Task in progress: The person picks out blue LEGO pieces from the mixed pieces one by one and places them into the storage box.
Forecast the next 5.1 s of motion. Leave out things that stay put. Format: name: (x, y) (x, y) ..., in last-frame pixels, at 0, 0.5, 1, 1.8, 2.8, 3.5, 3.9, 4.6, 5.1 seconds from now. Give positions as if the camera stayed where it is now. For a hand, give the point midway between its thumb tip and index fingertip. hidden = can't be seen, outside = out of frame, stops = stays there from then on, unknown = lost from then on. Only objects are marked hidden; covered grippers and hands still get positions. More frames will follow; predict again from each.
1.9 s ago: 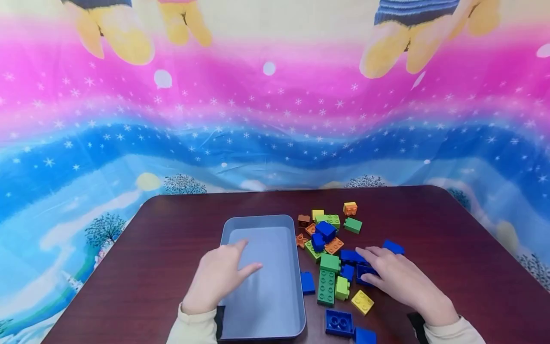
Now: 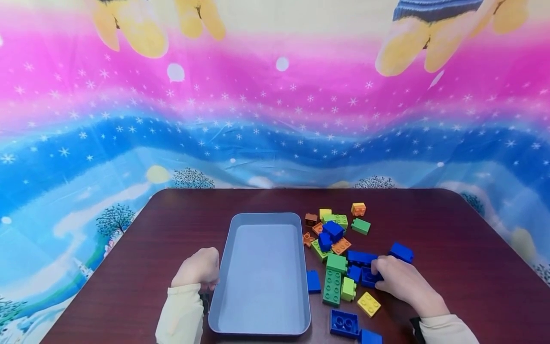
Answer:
blue 2x3 LEGO brick: (372, 277) (373, 275) (372, 273) (313, 291) (271, 307) (262, 310) (259, 311) (258, 315) (259, 315)
right hand: (377, 284) (379, 282) (375, 284) (319, 301) (275, 319) (265, 321) stops

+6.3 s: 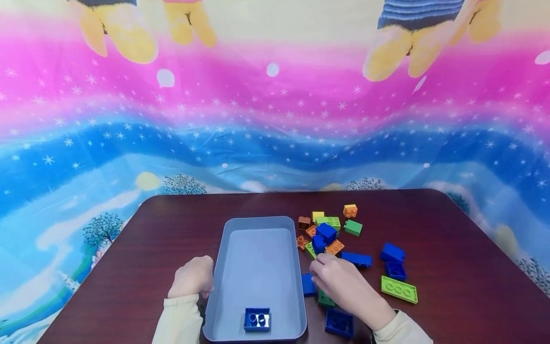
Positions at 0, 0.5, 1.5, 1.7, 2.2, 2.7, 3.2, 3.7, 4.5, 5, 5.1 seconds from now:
small blue LEGO brick: hidden hidden (348, 277) (348, 277) (347, 274) (336, 270) (321, 269) (307, 273) (287, 279) (277, 283) (276, 284)
right hand: (314, 280) (340, 281) (353, 284) (352, 285) (353, 278) (340, 274) (326, 274) (310, 276) (292, 279) (282, 284) (281, 284)

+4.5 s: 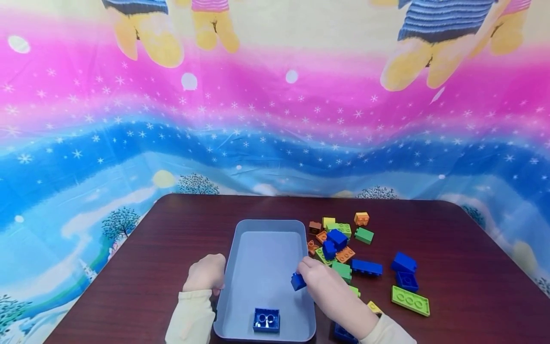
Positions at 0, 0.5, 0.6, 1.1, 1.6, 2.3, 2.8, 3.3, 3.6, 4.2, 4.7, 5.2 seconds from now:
small blue LEGO brick: (298, 281) (288, 284) (287, 285) (280, 288) (274, 294) (269, 300) stops
right hand: (303, 282) (294, 286) (293, 286) (285, 292) (278, 297) (271, 305) (272, 306) (280, 299) (288, 296) (301, 298) (311, 299) (327, 300)

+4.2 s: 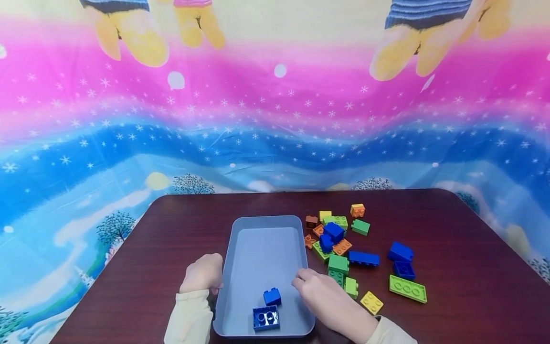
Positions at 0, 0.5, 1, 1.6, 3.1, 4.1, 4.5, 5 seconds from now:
right hand: (299, 293) (309, 293) (325, 293) (347, 305) (389, 328) outside outside outside

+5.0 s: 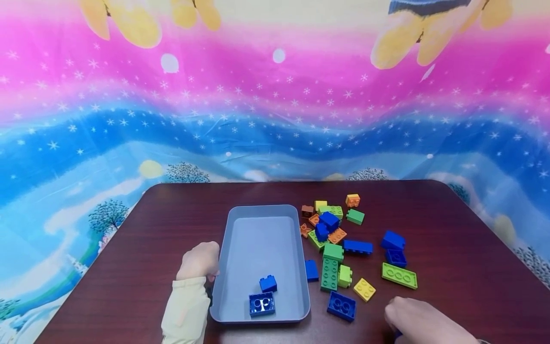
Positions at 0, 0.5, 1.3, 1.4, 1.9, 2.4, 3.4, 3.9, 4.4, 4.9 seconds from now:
tall blue LEGO brick: (400, 335) (380, 309) (329, 283) (322, 278) (293, 285) (286, 302) (285, 309) (286, 309) (291, 304) (291, 304)
right hand: outside (376, 316) (326, 287) (319, 284) (289, 295) (280, 307) (279, 317) (278, 312) (293, 302) (305, 301)

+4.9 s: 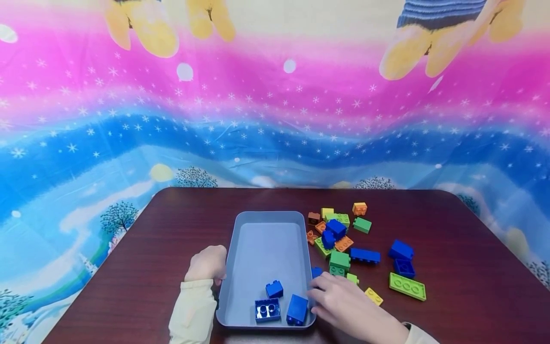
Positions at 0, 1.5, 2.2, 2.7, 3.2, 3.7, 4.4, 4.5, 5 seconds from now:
blue 2x3 LEGO brick: hidden (343, 311) (343, 312) (342, 314) (342, 316) (341, 309) (335, 300) (334, 298) (320, 283)
right hand: (311, 307) (334, 321) (336, 319) (340, 324) (341, 325) (338, 318) (331, 308) (330, 305) (316, 287)

